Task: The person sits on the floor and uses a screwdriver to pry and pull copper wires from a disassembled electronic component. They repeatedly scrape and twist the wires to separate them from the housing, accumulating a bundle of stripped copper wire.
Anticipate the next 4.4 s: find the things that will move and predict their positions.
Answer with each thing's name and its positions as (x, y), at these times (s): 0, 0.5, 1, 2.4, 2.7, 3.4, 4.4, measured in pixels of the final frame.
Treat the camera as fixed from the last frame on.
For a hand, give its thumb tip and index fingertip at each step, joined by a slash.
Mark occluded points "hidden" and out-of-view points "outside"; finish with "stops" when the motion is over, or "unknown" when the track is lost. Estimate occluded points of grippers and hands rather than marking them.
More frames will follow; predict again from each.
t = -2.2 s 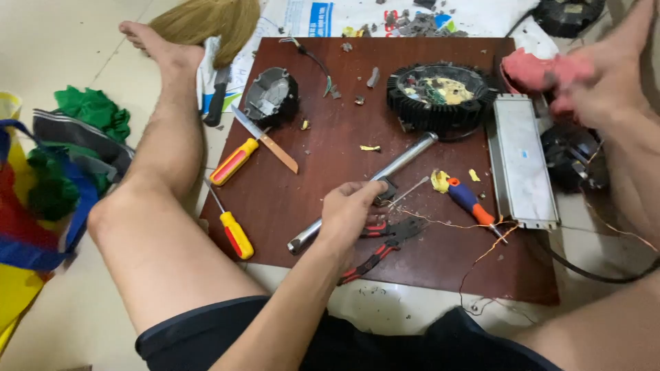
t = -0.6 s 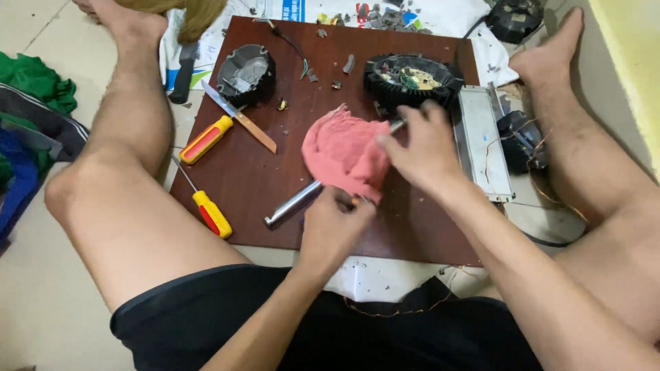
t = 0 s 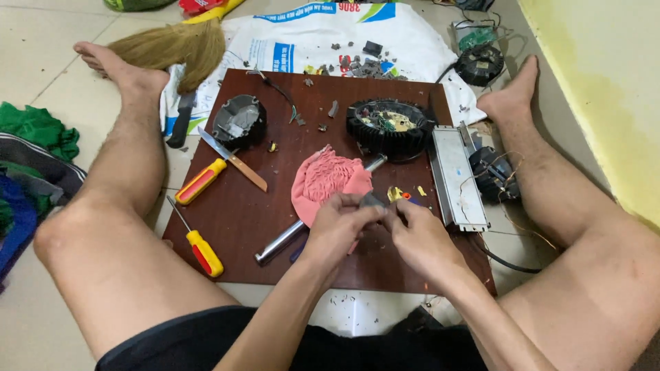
small black transformer coil: (371, 204) (351, 203) (378, 198) (343, 178) (364, 177) (364, 180) (371, 173)
copper wire strand: (427, 234) (427, 234) (443, 309) (369, 254) (365, 268) (372, 246) (384, 267)
left hand: (382, 211)/(366, 203) (347, 195)/(352, 198) (373, 193)/(381, 196) (343, 170)/(342, 174) (373, 179)/(359, 175) (359, 169)/(356, 174) (371, 173)/(370, 174)
right hand: (383, 215)/(387, 231) (376, 216)/(377, 223) (417, 185)/(421, 194) (387, 201)/(379, 203) (368, 209)/(376, 164) (398, 172)/(389, 174) (374, 191)/(384, 182)

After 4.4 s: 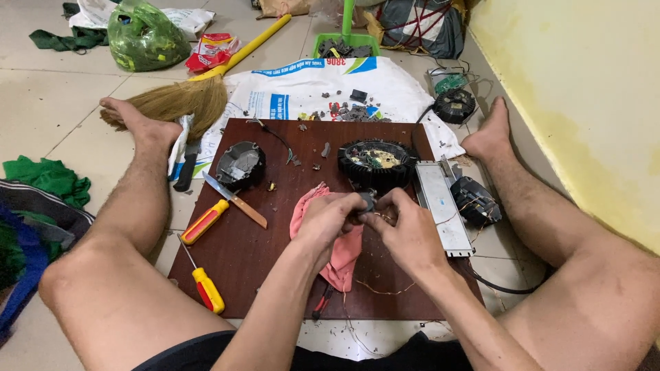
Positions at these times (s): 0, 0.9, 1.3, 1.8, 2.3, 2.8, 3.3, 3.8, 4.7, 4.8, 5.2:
small black transformer coil: (365, 203) (365, 208) (368, 203) (356, 204) (350, 200) (359, 200) (361, 199) (364, 184) (354, 177) (346, 175) (358, 185)
copper wire strand: (382, 289) (353, 297) (355, 298) (368, 262) (374, 261) (344, 309) (427, 264) (348, 316) (436, 279) (435, 279) (441, 287)
left hand: (365, 204)/(365, 204) (367, 200)/(362, 203) (364, 203)/(360, 206) (359, 205)/(353, 210) (353, 202)/(347, 201) (359, 192)/(356, 201) (363, 200)/(359, 203) (366, 188)/(363, 184) (353, 177)/(349, 181) (342, 171)/(341, 177) (358, 176)/(349, 180)
right hand: (369, 219)/(377, 211) (369, 228)/(365, 192) (366, 222)/(379, 212) (374, 210)/(367, 206) (386, 217)/(380, 187) (375, 214)/(375, 208) (409, 182)/(408, 187) (368, 206)/(372, 174) (405, 188)/(398, 190) (400, 189)/(393, 190) (383, 204)/(382, 173)

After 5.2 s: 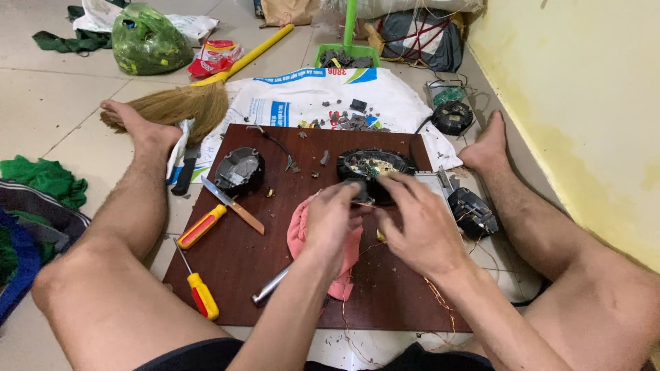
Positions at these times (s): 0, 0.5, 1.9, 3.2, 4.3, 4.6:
small black transformer coil: (357, 192) (360, 192) (360, 200) (376, 204) (355, 211) (354, 212)
copper wire strand: (437, 295) (442, 299) (430, 307) (433, 306) (355, 319) (367, 328)
left hand: (358, 182)/(348, 186) (364, 184)/(347, 188) (367, 198)/(357, 202) (380, 203)/(375, 201) (365, 210)/(356, 214) (362, 211)/(352, 214)
right hand: (382, 210)/(381, 180) (380, 205)/(377, 204) (374, 211)/(374, 209) (385, 224)/(381, 201) (364, 230)/(365, 217) (368, 227)/(370, 214)

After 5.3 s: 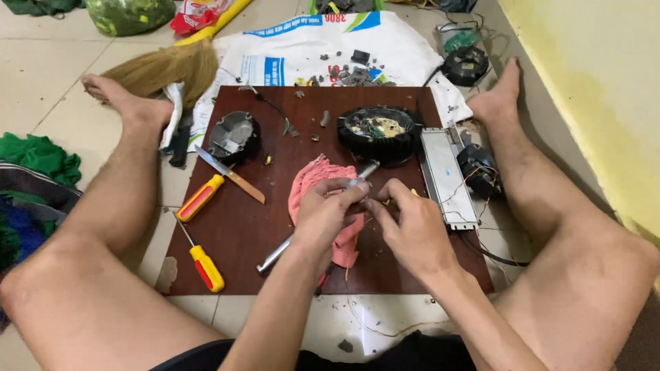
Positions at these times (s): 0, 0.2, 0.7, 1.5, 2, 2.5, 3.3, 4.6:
small black transformer coil: (358, 190) (347, 185) (342, 176) (342, 183) (345, 188) (363, 185) (344, 182) (418, 150)
copper wire strand: (376, 325) (371, 223) (424, 245) (367, 234) (366, 235) (362, 248) (376, 235) (419, 226)
left hand: (365, 188)/(351, 187) (350, 178)/(336, 183) (338, 169)/(338, 178) (344, 182)/(342, 186) (345, 182)/(344, 188) (363, 179)/(355, 182) (343, 179)/(344, 187) (440, 166)/(434, 177)
right hand: (372, 208)/(378, 204) (380, 200)/(383, 202) (402, 195)/(407, 183) (384, 198)/(376, 192) (387, 199)/(383, 183) (374, 201)/(372, 189) (384, 195)/(382, 172) (423, 170)/(425, 168)

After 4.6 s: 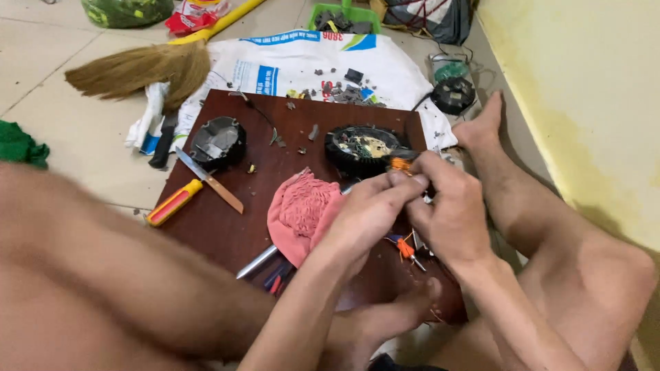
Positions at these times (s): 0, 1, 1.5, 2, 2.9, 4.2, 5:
small black transformer coil: (403, 165) (304, 169) (267, 162) (277, 169) (299, 187) (297, 192) (295, 194)
copper wire strand: (397, 242) (327, 223) (341, 225) (379, 187) (480, 126) (417, 258) (402, 228)
left hand: (424, 183)/(418, 194) (313, 167)/(306, 171) (257, 144)/(274, 156) (262, 153)/(281, 165) (289, 167)/(307, 182) (297, 176)/(302, 181) (294, 177)/(299, 189)
right hand: (406, 185)/(408, 183) (330, 160)/(329, 170) (333, 179)/(338, 181) (461, 219)/(471, 223) (539, 97)/(538, 92) (463, 283)/(467, 284) (406, 253)/(425, 272)

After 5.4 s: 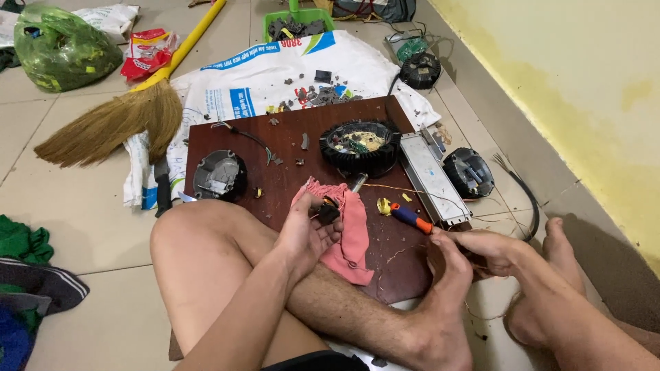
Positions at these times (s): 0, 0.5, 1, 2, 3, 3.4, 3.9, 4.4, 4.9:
small black transformer coil: (326, 213) (328, 213) (365, 198) (332, 174) (422, 177) (384, 189) (384, 229) (385, 230) (392, 224)
copper wire strand: (443, 206) (514, 186) (485, 111) (382, 186) (442, 173) (419, 179) (404, 194) (414, 198) (411, 193)
left hand: (322, 198)/(330, 207) (318, 201)/(334, 208) (349, 189)/(365, 191) (341, 169)/(337, 162) (428, 167)/(408, 177) (384, 171)/(375, 181) (393, 219)/(359, 198) (382, 222)/(336, 190) (390, 211)/(378, 210)
right hand: (439, 232)/(445, 247) (504, 134)/(506, 147) (519, 66)/(510, 76) (343, 117)/(351, 122) (449, 132)/(452, 140) (411, 196)/(405, 193) (401, 216)/(405, 228) (402, 210)/(405, 218) (421, 200)/(434, 215)

